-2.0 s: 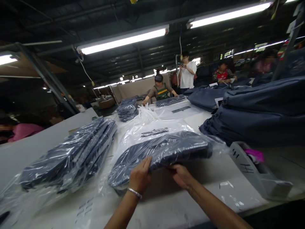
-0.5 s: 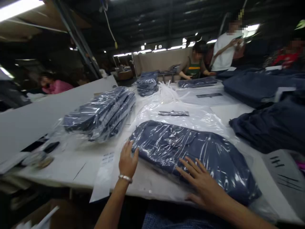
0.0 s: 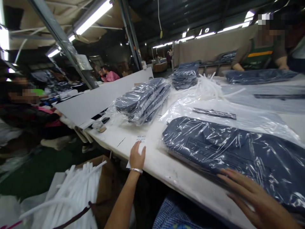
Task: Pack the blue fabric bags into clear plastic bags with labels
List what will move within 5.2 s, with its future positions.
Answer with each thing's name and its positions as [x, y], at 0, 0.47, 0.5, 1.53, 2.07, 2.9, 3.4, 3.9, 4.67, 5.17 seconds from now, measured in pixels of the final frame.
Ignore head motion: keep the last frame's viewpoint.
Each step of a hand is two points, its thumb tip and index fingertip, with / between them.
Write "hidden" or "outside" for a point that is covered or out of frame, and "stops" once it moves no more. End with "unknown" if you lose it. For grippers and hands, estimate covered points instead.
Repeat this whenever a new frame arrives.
white barcode label sheet: [138, 149] [139, 156] [138, 158] [147, 160] [147, 159] [145, 161] [144, 157] [144, 157] [141, 150] [139, 146]
small barcode sticker: hidden hidden hidden hidden hidden hidden hidden [147, 151] [132, 148] [182, 152]
left hand: [145, 149]/[141, 142] [134, 167]/[126, 162] [134, 168]/[126, 163] [149, 161]/[146, 150] [148, 159]/[147, 148] [143, 150]/[140, 141] [148, 156]/[144, 145] [146, 154]/[147, 146] [129, 148]/[123, 144] [179, 159]/[180, 150]

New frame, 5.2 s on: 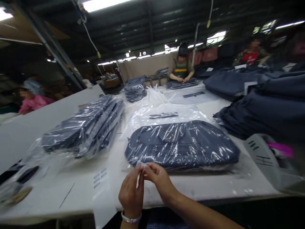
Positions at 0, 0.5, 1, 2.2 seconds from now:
small barcode sticker: [142, 165] [175, 147] [173, 133] [174, 138]
left hand: [143, 174]/[140, 165] [171, 147]/[166, 137] [173, 131]/[169, 126] [171, 137]/[171, 128]
right hand: [145, 167]/[141, 168] [177, 146]/[176, 149] [176, 132]/[176, 133] [177, 137]/[176, 135]

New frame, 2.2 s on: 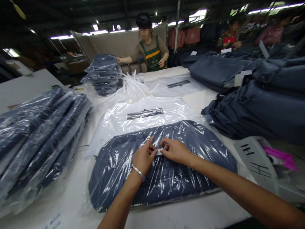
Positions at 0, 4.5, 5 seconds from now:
blue fabric bag with handles and hang tag: [284, 75] hidden outside

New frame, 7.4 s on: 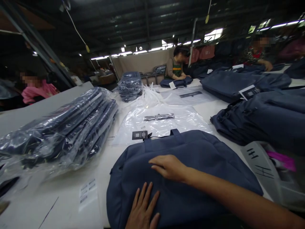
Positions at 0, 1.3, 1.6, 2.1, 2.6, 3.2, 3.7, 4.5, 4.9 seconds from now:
left hand: [154, 208]/[159, 192] [140, 142]/[142, 135] [139, 154]/[144, 147] [156, 164]/[153, 151] [151, 161]/[148, 149] [143, 152]/[144, 150] [141, 156]/[142, 150] [147, 165]/[150, 160] [155, 166]/[157, 160]
right hand: [155, 170]/[149, 166] [152, 156]/[146, 154] [154, 139]/[152, 134] [159, 133]/[159, 131] [162, 127]/[163, 127] [155, 146]/[154, 144] [159, 147]/[159, 147] [161, 148]/[161, 147] [156, 161]/[160, 168]

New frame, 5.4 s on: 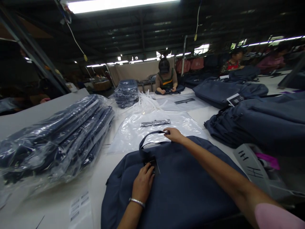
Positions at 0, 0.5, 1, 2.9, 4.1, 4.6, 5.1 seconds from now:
blue fabric bag with handles and hang tag: [174, 184] [171, 186] [163, 187] [168, 187] [178, 158] [171, 154] [171, 154]
left hand: [152, 174]/[155, 167] [157, 174]/[159, 165] [174, 192]/[174, 178] [161, 213]/[164, 195] [147, 146]/[149, 144] [154, 137]/[153, 140] [151, 135]/[153, 134]
right hand: [167, 137]/[164, 131] [174, 189]/[163, 181] [210, 219]/outside outside/[155, 210] unknown

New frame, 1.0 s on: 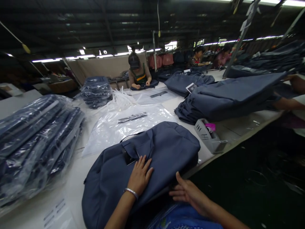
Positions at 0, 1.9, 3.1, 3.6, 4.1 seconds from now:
blue fabric bag with handles and hang tag: [143, 169] [146, 165] [152, 141] [146, 140] [146, 140]
left hand: [152, 169]/[151, 159] [140, 186]/[142, 172] [124, 138]/[126, 136] [132, 130]/[131, 134] [129, 129]/[131, 128]
right hand: [176, 175]/[173, 186] [147, 201]/[136, 186] unknown

